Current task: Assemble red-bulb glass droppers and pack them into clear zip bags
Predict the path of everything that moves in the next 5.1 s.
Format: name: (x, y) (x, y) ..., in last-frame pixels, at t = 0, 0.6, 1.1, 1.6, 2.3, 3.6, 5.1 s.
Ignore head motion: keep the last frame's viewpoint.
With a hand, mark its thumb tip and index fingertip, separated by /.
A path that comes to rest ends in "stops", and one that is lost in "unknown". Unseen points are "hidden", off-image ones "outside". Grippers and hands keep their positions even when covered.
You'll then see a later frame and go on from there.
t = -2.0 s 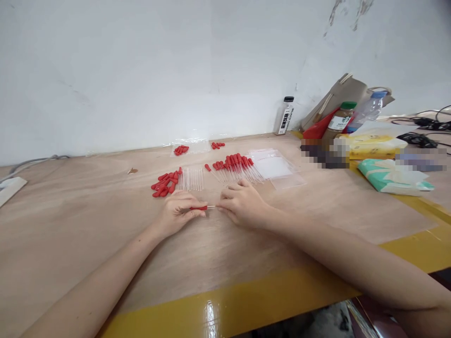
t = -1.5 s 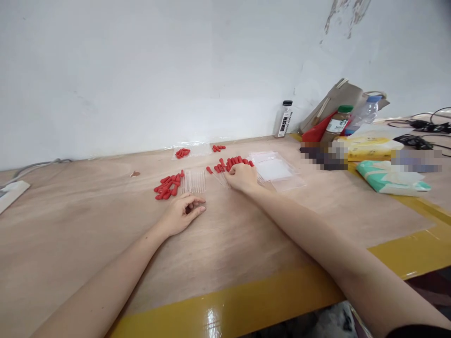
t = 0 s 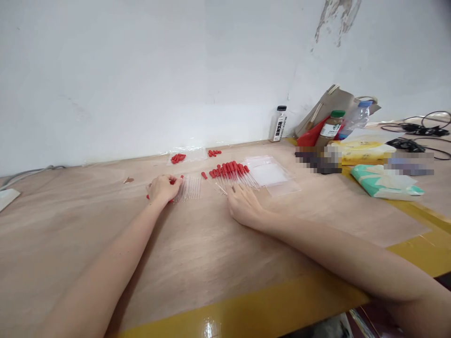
red rubber bulb: (173, 181) (194, 191) (204, 203) (202, 209) (203, 214) (202, 219) hidden
clear glass dropper tube: (222, 189) (225, 189) (219, 200) (216, 206) (216, 210) (217, 215) hidden
left hand: (182, 179)/(177, 183) (192, 195)/(189, 193) (203, 210)/(201, 207) (206, 213)/(209, 209) (206, 216)/(210, 214) (211, 223)/(210, 220) (192, 210)/(191, 198)
right hand: (235, 199)/(229, 195) (230, 190)/(230, 194) (227, 201)/(224, 202) (224, 206)/(221, 208) (222, 207)/(220, 209) (219, 214)/(224, 217) (205, 185)/(207, 180)

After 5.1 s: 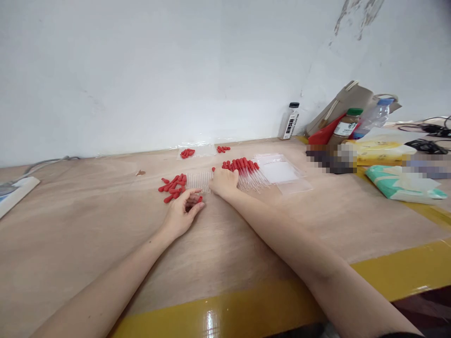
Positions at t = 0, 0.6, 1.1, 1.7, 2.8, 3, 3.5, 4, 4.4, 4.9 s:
red rubber bulb: (198, 200) (206, 201) (215, 208) (216, 217) (227, 169) (226, 167) hidden hidden hidden hidden
clear glass dropper tube: hidden (227, 180) (229, 205) (229, 214) (235, 180) (232, 176) hidden hidden hidden hidden
red rubber bulb: hidden hidden hidden hidden hidden hidden hidden (175, 191) (174, 189) (212, 208)
clear glass dropper tube: hidden hidden hidden hidden hidden hidden hidden hidden (216, 176) (230, 202)
left hand: (203, 203)/(201, 192) (210, 206)/(210, 205) (220, 213)/(219, 212) (222, 219)/(223, 219) (204, 206)/(203, 202) (205, 207)/(204, 205) (196, 200)/(193, 198) (182, 193)/(179, 188) (181, 188)/(181, 186) (218, 214)/(217, 210)
right hand: (214, 180)/(216, 175) (234, 183)/(228, 181) (238, 208)/(230, 205) (238, 211)/(229, 210) (236, 182)/(235, 182) (232, 171)/(232, 170) (218, 173)/(221, 176) (209, 182)/(211, 178) (217, 177)/(215, 177) (241, 205)/(236, 205)

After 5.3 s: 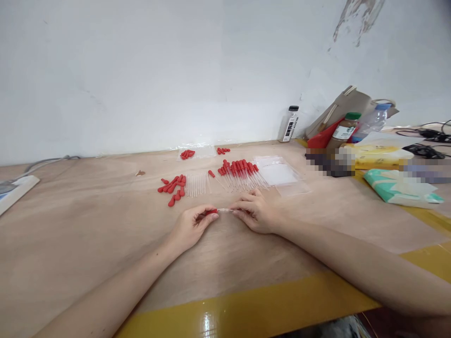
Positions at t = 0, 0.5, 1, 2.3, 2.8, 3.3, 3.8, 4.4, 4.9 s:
red rubber bulb: hidden hidden hidden (171, 194) (165, 193) (211, 204) (212, 206) (215, 214) (214, 218)
clear glass dropper tube: hidden hidden hidden hidden hidden (232, 202) (227, 206) (228, 212) (227, 216)
left hand: (216, 215)/(217, 213) (219, 220)/(221, 221) (219, 222)/(221, 223) (185, 197)/(178, 195) (179, 192)/(170, 192) (216, 208)/(215, 203) (218, 209)/(219, 206) (220, 216)/(222, 216) (221, 220)/(222, 219)
right hand: (236, 212)/(229, 211) (236, 213)/(230, 215) (231, 216)/(232, 221) (215, 176)/(218, 178) (211, 183)/(210, 178) (240, 206)/(237, 206) (237, 208)/(232, 208) (236, 210)/(234, 212) (232, 214)/(233, 218)

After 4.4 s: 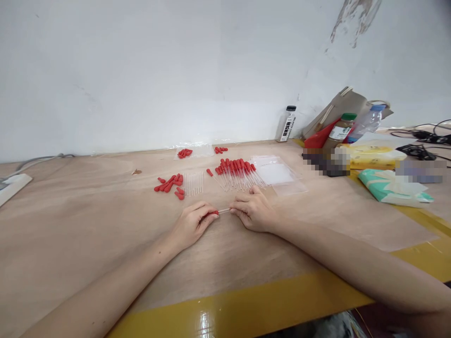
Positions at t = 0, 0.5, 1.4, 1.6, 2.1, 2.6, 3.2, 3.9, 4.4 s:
red rubber bulb: (212, 213) (211, 217) (215, 169) (215, 169) hidden hidden hidden hidden hidden
clear glass dropper tube: (225, 211) (224, 215) (221, 179) hidden hidden hidden hidden hidden hidden
red rubber bulb: hidden hidden (179, 193) (178, 192) (171, 190) (184, 193) (209, 205) (212, 211) (209, 214)
clear glass dropper tube: hidden hidden hidden hidden hidden (212, 179) (223, 202) (223, 208) (223, 212)
red rubber bulb: hidden hidden hidden hidden hidden hidden (177, 205) (149, 217) (149, 217)
left hand: (217, 216)/(219, 216) (218, 219)/(219, 219) (189, 196)/(182, 192) (187, 196)/(181, 191) (177, 189)/(175, 181) (187, 196)/(189, 191) (215, 209)/(212, 208) (215, 214)/(216, 214) (216, 216)/(214, 216)
right hand: (233, 209)/(232, 212) (229, 213)/(231, 217) (216, 175)/(221, 177) (217, 175)/(223, 177) (204, 181)/(205, 179) (214, 181)/(210, 179) (232, 205)/(227, 204) (232, 206)/(226, 207) (228, 211)/(231, 216)

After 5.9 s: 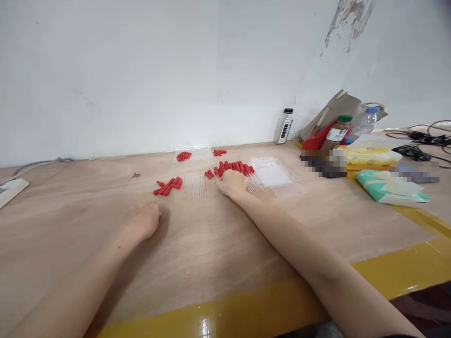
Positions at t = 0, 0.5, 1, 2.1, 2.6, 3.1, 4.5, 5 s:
red rubber bulb: hidden (187, 196) (188, 200) (204, 207) (206, 215) (205, 217) (216, 173) hidden
clear glass dropper tube: hidden hidden (204, 187) (219, 206) (221, 210) (220, 213) hidden hidden
right hand: (218, 178)/(224, 179) (208, 180)/(211, 180) (204, 183)/(206, 180) (232, 207)/(229, 208) (231, 208)/(227, 209) (227, 211)/(230, 218) (215, 179)/(220, 182) (203, 187)/(207, 188)

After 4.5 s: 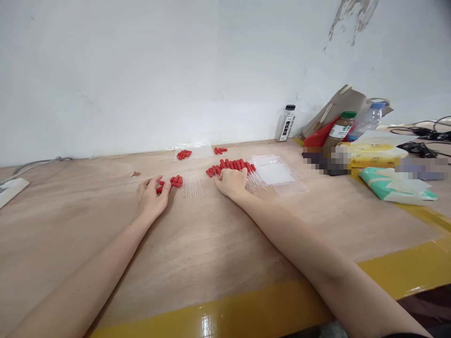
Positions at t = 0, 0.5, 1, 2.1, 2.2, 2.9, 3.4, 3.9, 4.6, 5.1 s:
red rubber bulb: hidden hidden hidden (196, 186) (204, 198) (209, 199) (211, 210) (209, 215) (227, 171) (225, 169)
clear glass dropper tube: hidden (203, 185) (225, 188) (236, 186) (236, 187) (222, 199) (224, 206) (223, 211) (235, 182) hidden
left hand: (168, 182)/(163, 177) (182, 174)/(183, 177) unknown
right hand: (215, 177)/(221, 181) (203, 185)/(207, 187) (231, 194)/(236, 197) (243, 190)/(241, 190) (240, 190)/(241, 194) (231, 202)/(226, 200) (232, 204)/(229, 206) (230, 211)/(230, 216) (235, 185)/(237, 192) (221, 171)/(229, 175)

